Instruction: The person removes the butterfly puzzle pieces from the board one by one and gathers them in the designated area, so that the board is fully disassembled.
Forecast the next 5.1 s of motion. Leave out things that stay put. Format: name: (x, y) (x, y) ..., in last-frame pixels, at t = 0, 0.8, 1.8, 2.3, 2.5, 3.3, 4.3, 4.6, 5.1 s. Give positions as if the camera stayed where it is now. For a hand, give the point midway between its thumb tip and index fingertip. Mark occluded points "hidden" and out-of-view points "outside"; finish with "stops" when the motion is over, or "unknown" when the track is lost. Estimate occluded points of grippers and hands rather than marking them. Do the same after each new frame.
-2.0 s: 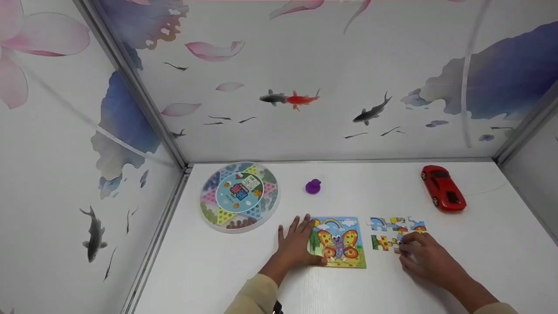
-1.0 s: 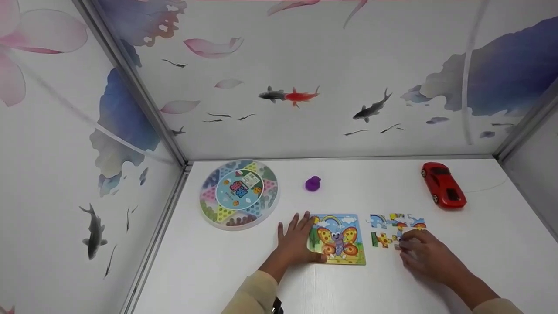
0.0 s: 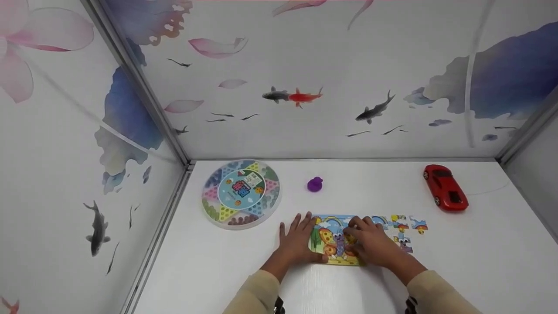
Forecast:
yellow wing puzzle piece: (350, 239) hidden hidden (356, 237) (373, 238) (419, 241) (421, 245) stops
right hand: (349, 239) (347, 240) (346, 241) (360, 238) (374, 240) (418, 243) (421, 249) (421, 250) (380, 239)

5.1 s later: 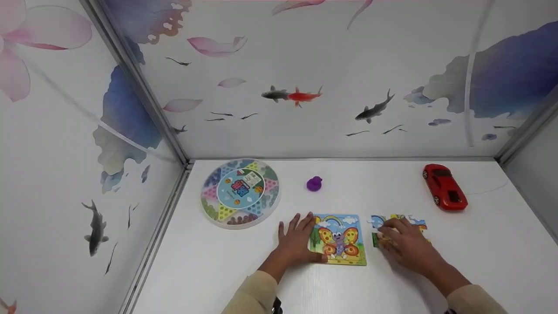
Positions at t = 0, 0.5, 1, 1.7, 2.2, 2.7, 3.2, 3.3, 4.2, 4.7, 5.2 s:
green corner puzzle piece: hidden hidden hidden hidden hidden hidden hidden hidden (318, 251) (361, 255) (381, 266)
right hand: (379, 239) (326, 245) (318, 251) (320, 253) (319, 249) (318, 246) (317, 250) (318, 252) (329, 249) (361, 256) (379, 267)

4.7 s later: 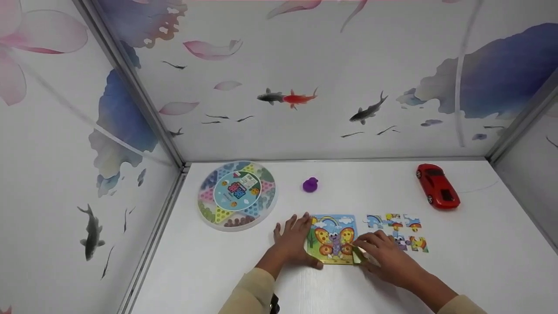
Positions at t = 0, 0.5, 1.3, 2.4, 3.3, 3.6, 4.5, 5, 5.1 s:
green corner puzzle piece: (357, 255) (377, 265) (380, 265) hidden hidden hidden hidden hidden hidden
right hand: (358, 255) (375, 265) (379, 269) (356, 254) (329, 248) (330, 250) stops

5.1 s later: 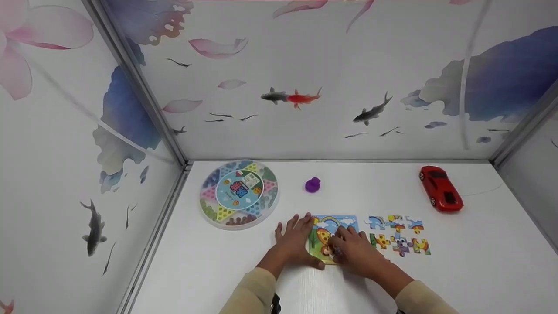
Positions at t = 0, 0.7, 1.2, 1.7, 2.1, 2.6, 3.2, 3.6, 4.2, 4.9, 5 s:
butterfly lower-body puzzle piece: (330, 254) (329, 253) (337, 255) (368, 257) (392, 265) (399, 268) (400, 267) (400, 268) (404, 267) (409, 266) (409, 266)
right hand: (335, 250) (334, 252) (339, 251) (370, 260) (390, 268) (402, 274) (401, 273) (399, 271) (370, 253) (347, 251) (347, 252)

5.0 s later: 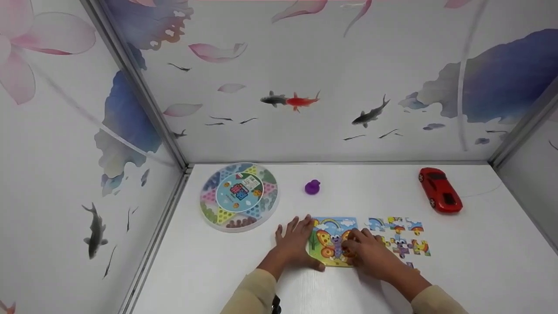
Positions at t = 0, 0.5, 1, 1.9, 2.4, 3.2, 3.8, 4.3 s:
orange wing corner puzzle piece: (350, 257) (349, 257) (349, 255) (359, 255) (386, 260) (424, 268) stops
right hand: (347, 254) (347, 254) (346, 253) (358, 254) (385, 261) (421, 274) stops

